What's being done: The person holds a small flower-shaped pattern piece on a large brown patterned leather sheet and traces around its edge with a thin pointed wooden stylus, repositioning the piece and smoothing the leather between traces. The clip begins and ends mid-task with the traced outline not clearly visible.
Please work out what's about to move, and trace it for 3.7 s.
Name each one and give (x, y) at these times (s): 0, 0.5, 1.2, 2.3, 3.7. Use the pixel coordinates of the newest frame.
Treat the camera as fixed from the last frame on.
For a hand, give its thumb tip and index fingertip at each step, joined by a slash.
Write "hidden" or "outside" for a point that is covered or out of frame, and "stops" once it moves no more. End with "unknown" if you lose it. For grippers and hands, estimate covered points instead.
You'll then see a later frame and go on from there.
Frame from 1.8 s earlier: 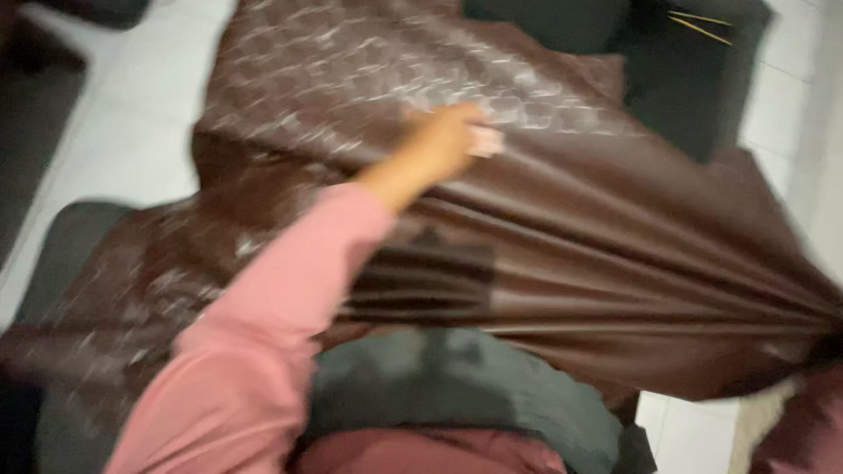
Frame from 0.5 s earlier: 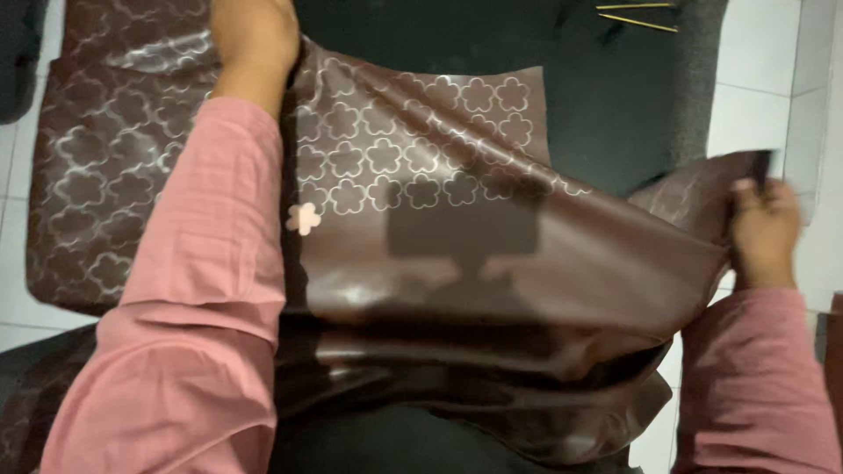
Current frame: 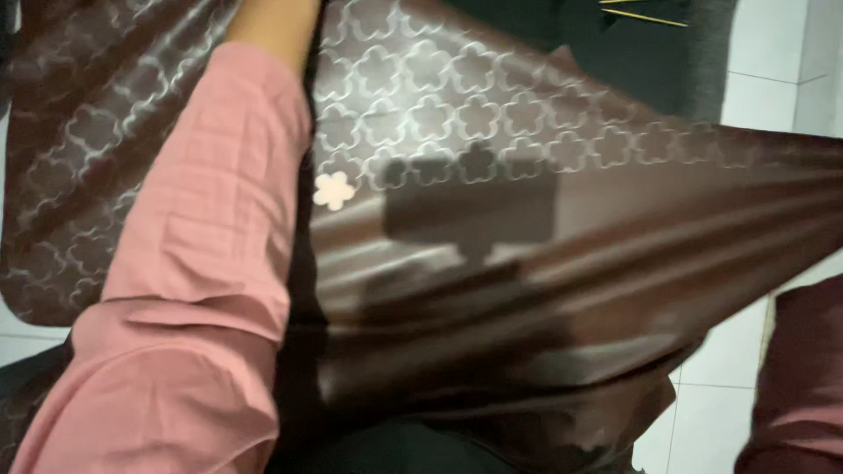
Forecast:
brown leather sheet with flower outlines: (382, 224) (365, 220) (380, 203) (385, 203) (346, 205)
right hand: (819, 156)/(805, 159) (782, 171)/(777, 163) (610, 386)/(621, 358) (607, 381)/(632, 359) (613, 281)/(622, 277)

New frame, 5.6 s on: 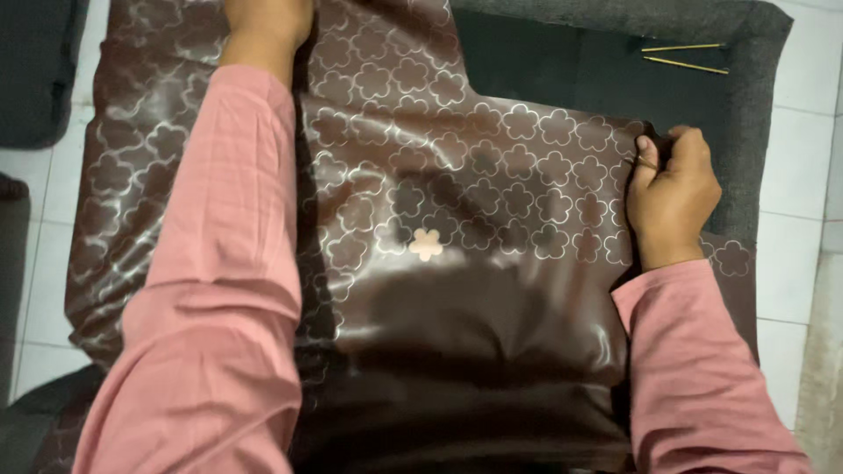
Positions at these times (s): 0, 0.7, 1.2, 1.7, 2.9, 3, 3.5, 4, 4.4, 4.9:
brown leather sheet with flower outlines: (389, 263) (394, 244) (399, 248) (391, 258) (402, 237) (398, 245) (384, 248) (392, 256) (398, 266) (398, 266)
small pale flower-shaped pattern piece: (425, 244) (425, 244) (425, 244) (425, 244) (425, 244) (425, 244) (425, 244) (425, 244) (446, 258) (434, 303)
thin yellowish pointed stylus: (636, 159) (698, 145) (620, 227) (536, 315) hidden hidden (735, 319) (641, 231) (458, 201) (479, 258)
right hand: (649, 140)/(667, 143) (702, 132)/(735, 124) (597, 266)/(628, 245) (545, 310)/(538, 295) (690, 292)/(697, 281) (672, 303)/(681, 280) (715, 322)/(730, 322) (613, 239)/(635, 226) (454, 202)/(451, 176) (460, 250)/(470, 230)

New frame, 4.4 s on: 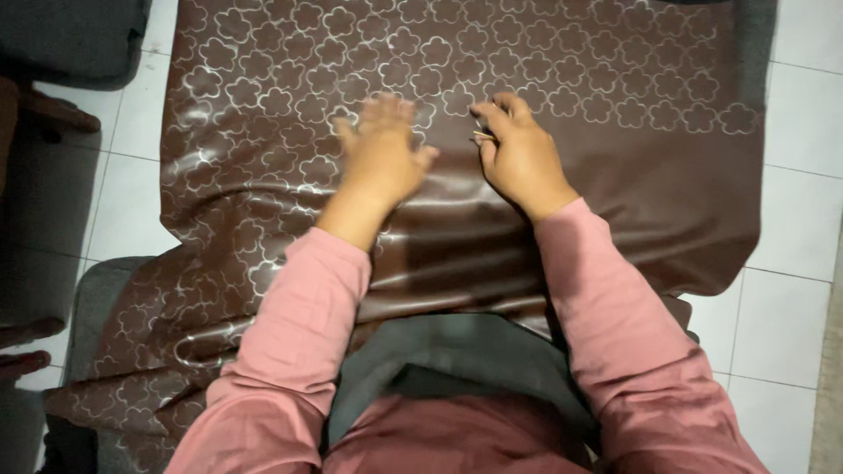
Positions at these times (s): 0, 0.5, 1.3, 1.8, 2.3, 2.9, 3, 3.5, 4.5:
small pale flower-shaped pattern piece: (479, 118) (472, 152) (447, 133) (451, 138) stops
thin yellowish pointed stylus: (483, 136) (502, 183) (532, 177) (550, 174) (567, 129) (623, 126) (624, 124) (616, 75) (572, 113)
left hand: (427, 151)/(402, 101) (455, 167)/(448, 157) (464, 185)/(452, 153) (508, 221)/(458, 158) (518, 222)/(471, 156) (510, 225)/(465, 156) (511, 223)/(468, 155) (513, 219)/(472, 151) (517, 227)/(474, 159)
right hand: (480, 137)/(478, 111) (485, 176)/(495, 154) (493, 153)/(496, 141) (621, 114)/(556, 144) (541, 121)/(544, 114) (620, 124)/(615, 118) (618, 122)/(612, 114) (614, 77)/(591, 73) (575, 108)/(565, 106)

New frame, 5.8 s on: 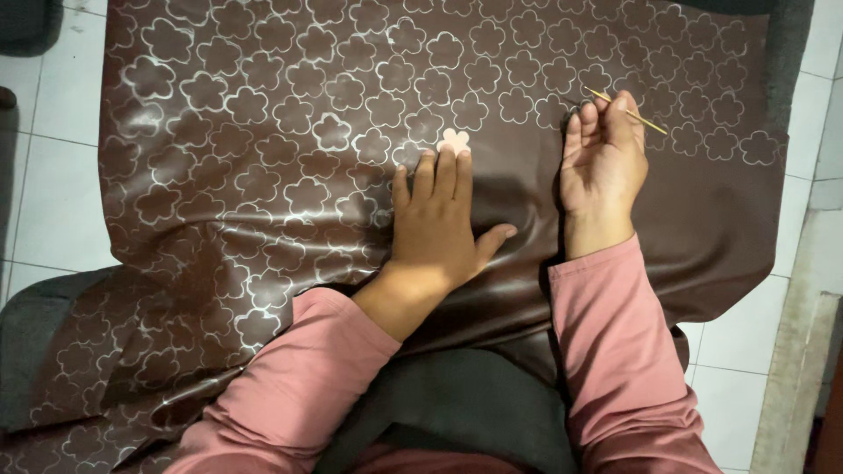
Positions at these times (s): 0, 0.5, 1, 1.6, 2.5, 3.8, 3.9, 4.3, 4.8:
thin yellowish pointed stylus: (626, 111) (617, 107) (620, 108) (523, 111) (505, 118) (492, 119) (492, 119) (497, 122) (505, 120)
left hand: (510, 230)/(459, 150) (509, 230)/(472, 153) (511, 232)/(461, 151) (524, 238)/(476, 163) (522, 238)/(477, 153) (513, 240)/(471, 156) (512, 240)/(472, 155) (507, 239)/(475, 145) (497, 218)/(470, 144)
right hand: (627, 104)/(623, 97) (613, 100)/(612, 93) (615, 98)/(614, 89) (500, 118)/(498, 105) (490, 128)/(490, 118) (480, 123)/(479, 119) (481, 123)/(480, 117) (488, 125)/(487, 120) (492, 123)/(493, 119)

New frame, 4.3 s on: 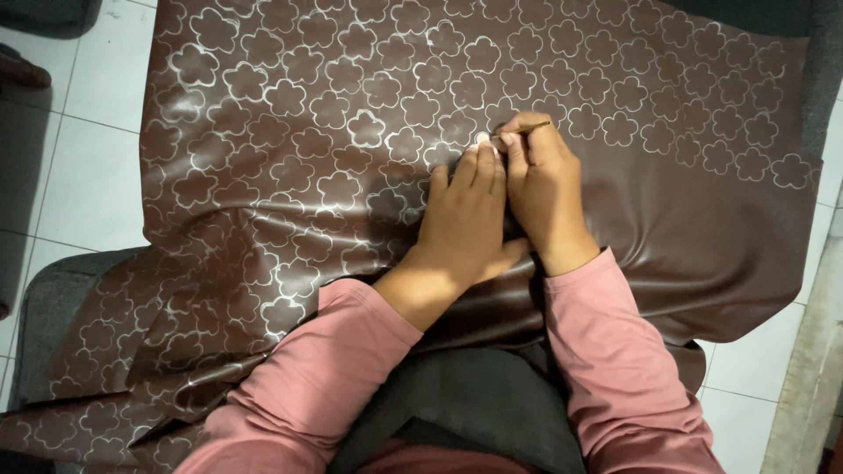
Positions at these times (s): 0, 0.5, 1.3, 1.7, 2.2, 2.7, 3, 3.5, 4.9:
left hand: (523, 247)/(497, 151) (515, 225)/(492, 150) (486, 172)/(487, 161) (471, 144)/(474, 141) (470, 129)/(473, 137) (476, 136)/(480, 133) (475, 138)/(479, 132) (469, 126)/(482, 132) (460, 118)/(485, 102)
right hand: (512, 132)/(512, 126) (516, 130)/(518, 126) (519, 138)/(519, 134) (511, 134)/(510, 129) (507, 136)/(510, 132) (509, 138)/(513, 132) (500, 143)/(503, 138) (499, 143)/(502, 138) (491, 135)/(491, 130)

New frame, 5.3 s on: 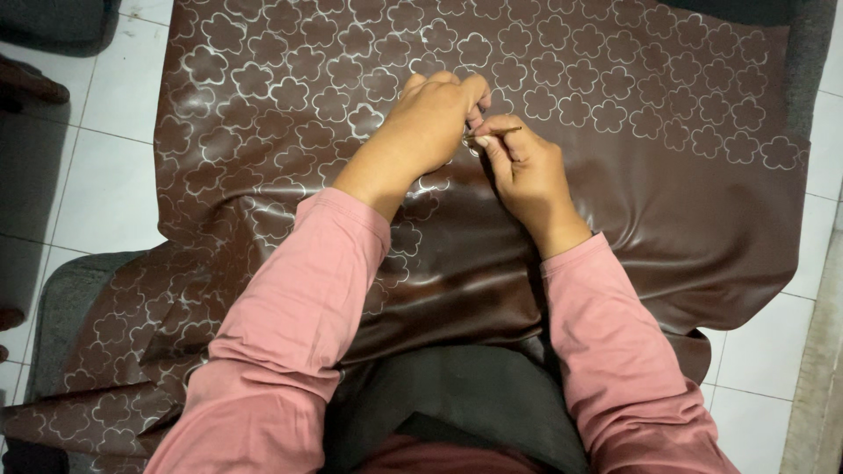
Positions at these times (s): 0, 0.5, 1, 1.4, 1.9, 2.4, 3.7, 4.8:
small pale flower-shaped pattern piece: (474, 141) (474, 142) (477, 142) (476, 142) (478, 140) (485, 145) (506, 137) (501, 140)
thin yellowish pointed stylus: (497, 133) (501, 128) (507, 124) (508, 124) (569, 104) (584, 106) (620, 114) (615, 115)
left hand: (468, 118)/(482, 105) (467, 140)/(481, 105) (470, 139)/(492, 80) (467, 144)/(466, 50) (469, 148)/(476, 106) (479, 165)/(480, 132) (507, 160)/(494, 129) (528, 204)/(507, 167)
right hand: (485, 135)/(482, 131) (486, 130)/(487, 126) (491, 131)/(491, 126) (494, 126)/(493, 120) (553, 99)/(555, 96) (580, 101)/(579, 99) (622, 108)/(618, 104) (617, 109)/(613, 105)

